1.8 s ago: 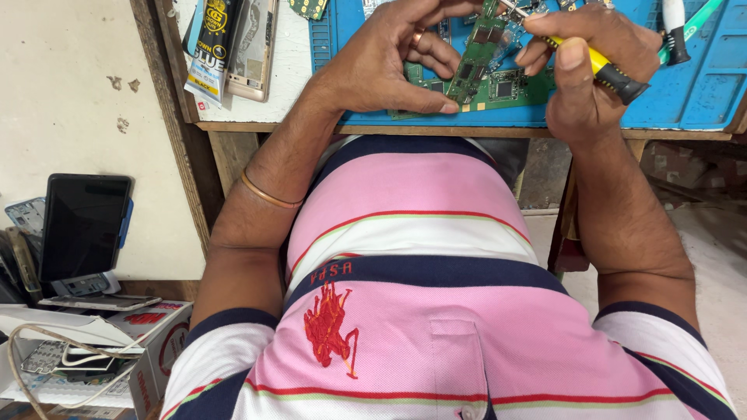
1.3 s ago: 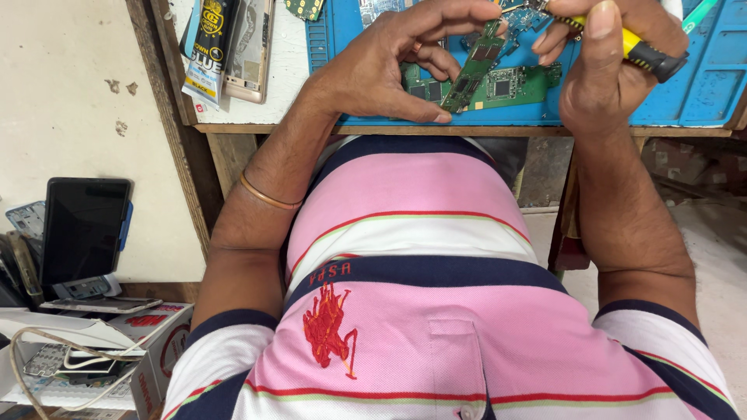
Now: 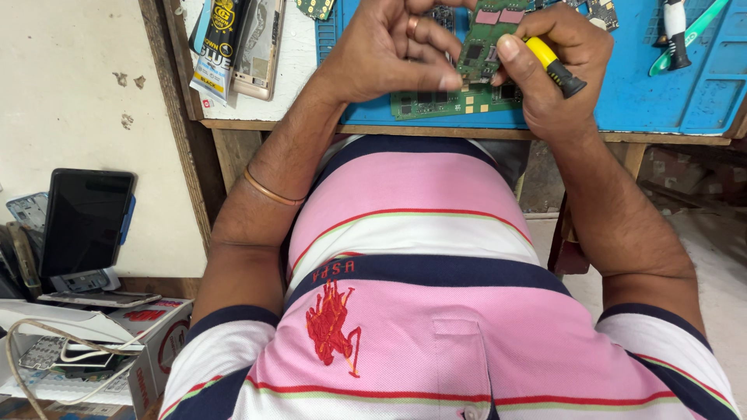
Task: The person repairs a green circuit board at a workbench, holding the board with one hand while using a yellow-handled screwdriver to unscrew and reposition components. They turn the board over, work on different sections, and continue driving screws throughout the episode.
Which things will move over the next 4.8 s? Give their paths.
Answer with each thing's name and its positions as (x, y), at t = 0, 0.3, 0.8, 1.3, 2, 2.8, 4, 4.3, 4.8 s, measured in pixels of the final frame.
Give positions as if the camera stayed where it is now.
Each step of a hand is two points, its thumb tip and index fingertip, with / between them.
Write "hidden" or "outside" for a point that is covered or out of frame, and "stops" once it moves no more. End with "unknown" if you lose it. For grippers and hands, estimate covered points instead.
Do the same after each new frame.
small green circuit board: (490, 41) (479, 60) (486, 65) (483, 61) (479, 65) (482, 61) (475, 61) stops
yellow-handled screwdriver: (540, 51) (531, 60) (538, 58) (533, 61) (529, 67) stops
left hand: (448, 75)/(458, 4) (448, 19)/(449, 18) (457, 17)/(455, 28) (455, 22)/(459, 14) (456, 20)/(459, 21) outside/(438, 1) (439, 2)/(448, 11) (436, 5)/(447, 15) outside/(439, 12)
right hand: (507, 44)/(508, 51) (497, 58)/(502, 66) (504, 58)/(510, 67) (496, 59)/(507, 70) (492, 62)/(505, 75) (498, 58)/(508, 69) (489, 59)/(503, 70) stops

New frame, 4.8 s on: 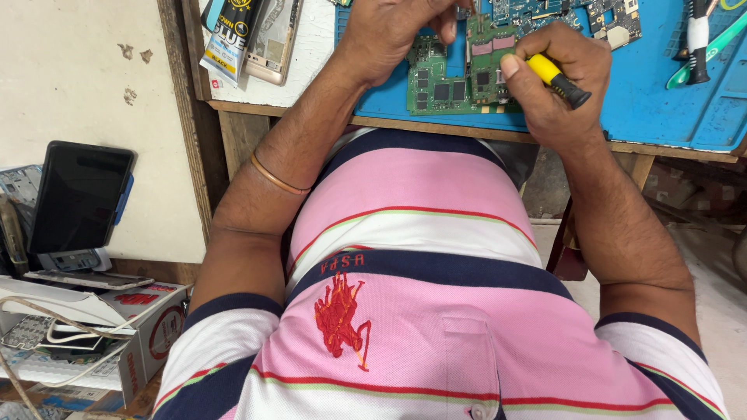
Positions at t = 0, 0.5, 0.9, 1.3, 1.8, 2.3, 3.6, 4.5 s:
small green circuit board: (491, 62) (542, 32) (520, 38) (514, 36) (519, 38) (529, 30) (515, 30) (495, 6)
yellow-handled screwdriver: (542, 68) (602, 35) (575, 45) (569, 45) (577, 46) (582, 39) (575, 40) (578, 48)
left hand: outside/(458, 9) (491, 108)/(453, 73) (477, 143)/(457, 86) (479, 143)/(463, 80) (479, 118)/(451, 76) (491, 104)/(452, 75) (486, 26)/(487, 27) outside/(470, 1)
right hand: (505, 60)/(516, 72) (567, 24)/(569, 38) (543, 34)/(549, 43) (542, 36)/(539, 49) (541, 32)/(542, 37) (544, 24)/(551, 32) (546, 30)/(539, 32) (545, 40)/(552, 11)

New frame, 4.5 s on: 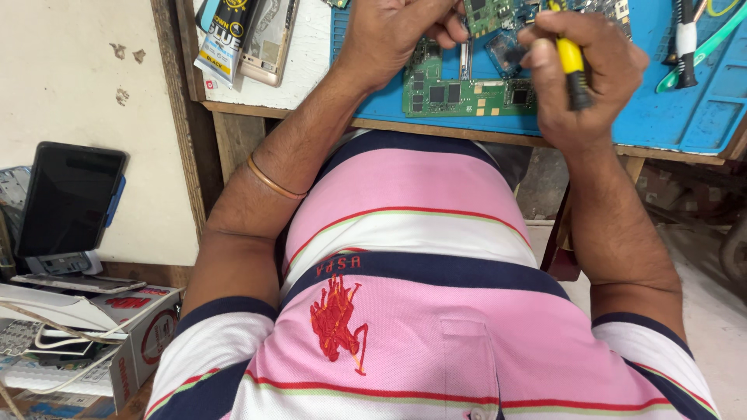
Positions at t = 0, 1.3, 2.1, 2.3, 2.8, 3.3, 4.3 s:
small green circuit board: (487, 12) (489, 39) (483, 50) (485, 54) (481, 46) (477, 42) outside
yellow-handled screwdriver: (568, 54) (553, 43) (556, 49) (556, 47) (541, 50) (529, 47) (589, 53)
left hand: outside/(463, 6) (481, 80)/(505, 8) (486, 80)/(510, 16) (484, 88)/(509, 29) (484, 83)/(511, 16) (476, 79)/(503, 18) (473, 30)/outside
right hand: (536, 46)/(543, 18) (513, 59)/(528, 22) (518, 43)/(527, 36) (518, 40)/(526, 33) (507, 41)/(521, 22) (502, 40)/(513, 24) (562, 36)/(568, 8)

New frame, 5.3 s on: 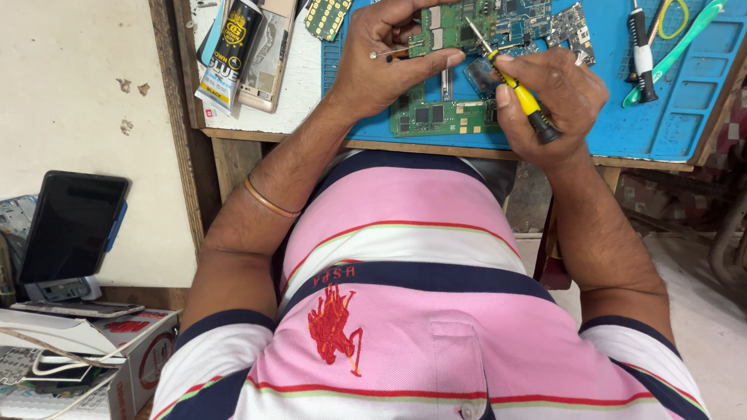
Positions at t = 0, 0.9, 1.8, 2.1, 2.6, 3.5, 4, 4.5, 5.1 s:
yellow-handled screwdriver: (523, 97) (521, 97) (525, 103) (525, 99) (545, 94) (549, 93) (554, 86) (546, 85) (546, 102)
left hand: (455, 60)/(453, 7) (454, 59)/(447, 26) (457, 63)/(457, 9) (459, 69)/(462, 13) (457, 64)/(454, 15) (450, 56)/(442, 30) (445, 46)/(427, 32) (447, 57)/(434, 32) (447, 54)/(434, 34)
right hand: (506, 84)/(504, 60) (505, 80)/(502, 58) (505, 89)/(503, 72) (509, 84)/(504, 63) (522, 78)/(517, 60) (525, 73)/(523, 56) (529, 67)/(529, 51) (521, 66)/(523, 49) (523, 76)/(525, 65)

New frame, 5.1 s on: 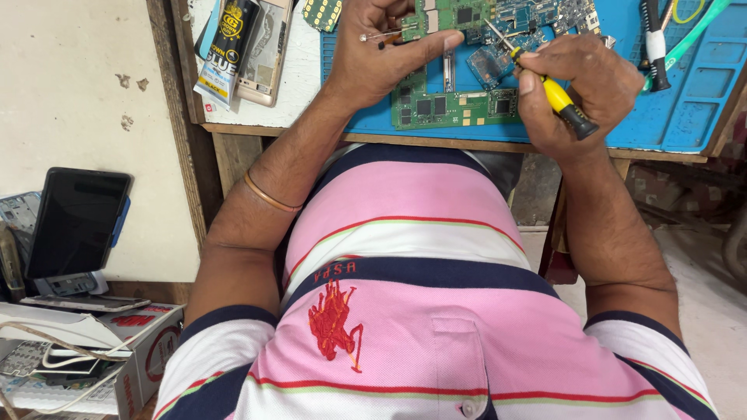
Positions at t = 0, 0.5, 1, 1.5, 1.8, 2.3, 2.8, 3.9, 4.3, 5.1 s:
yellow-handled screwdriver: (553, 93) (552, 93) (554, 94) (542, 93) (537, 92) (548, 80) (548, 86) (554, 75) (562, 86) (579, 71)
left hand: (451, 45)/(438, 24) (455, 52)/(448, 17) (454, 52)/(443, 23) (456, 54)/(446, 24) (454, 52)/(439, 31) (453, 56)/(445, 24) (453, 52)/(435, 39) (455, 56)/(444, 30) (453, 57)/(441, 35) (454, 55)/(436, 41)
right hand: (529, 66)/(532, 55) (526, 68)/(528, 60) (526, 72)/(527, 61) (515, 71)/(519, 60) (508, 73)/(512, 58) (518, 61)/(517, 47) (518, 68)/(520, 52) (520, 58)/(521, 47) (529, 68)/(529, 54) (548, 54)/(544, 39)

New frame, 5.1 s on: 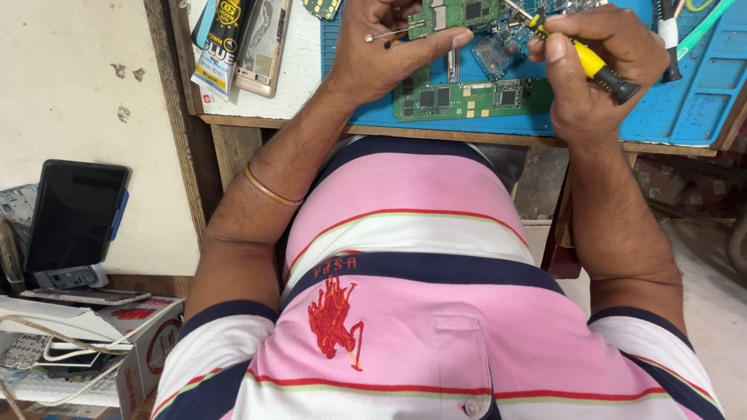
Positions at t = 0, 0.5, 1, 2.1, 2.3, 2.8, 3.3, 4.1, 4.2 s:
small green circuit board: (456, 13) (456, 14) (453, 12) (451, 10) (450, 10) (445, 9) (441, 7) (475, 47) (474, 45)
yellow-handled screwdriver: (587, 58) (555, 84) (554, 84) (559, 77) (559, 79) (574, 71) (572, 80) (543, 54) (542, 54)
left hand: (457, 43)/(438, 29) (458, 45)/(444, 20) (457, 40)/(443, 19) (455, 34)/(436, 22) (453, 32)/(435, 23) (451, 29)/(428, 34) (446, 27)/(436, 21) (466, 86)/(481, 19) (467, 86)/(480, 21)
right hand: (555, 41)/(552, 26) (524, 63)/(524, 49) (525, 64)/(522, 54) (534, 56)/(531, 42) (535, 61)/(531, 50) (548, 50)/(545, 33) (546, 58)/(541, 49) (488, 81)/(517, 25) (487, 83)/(517, 26)

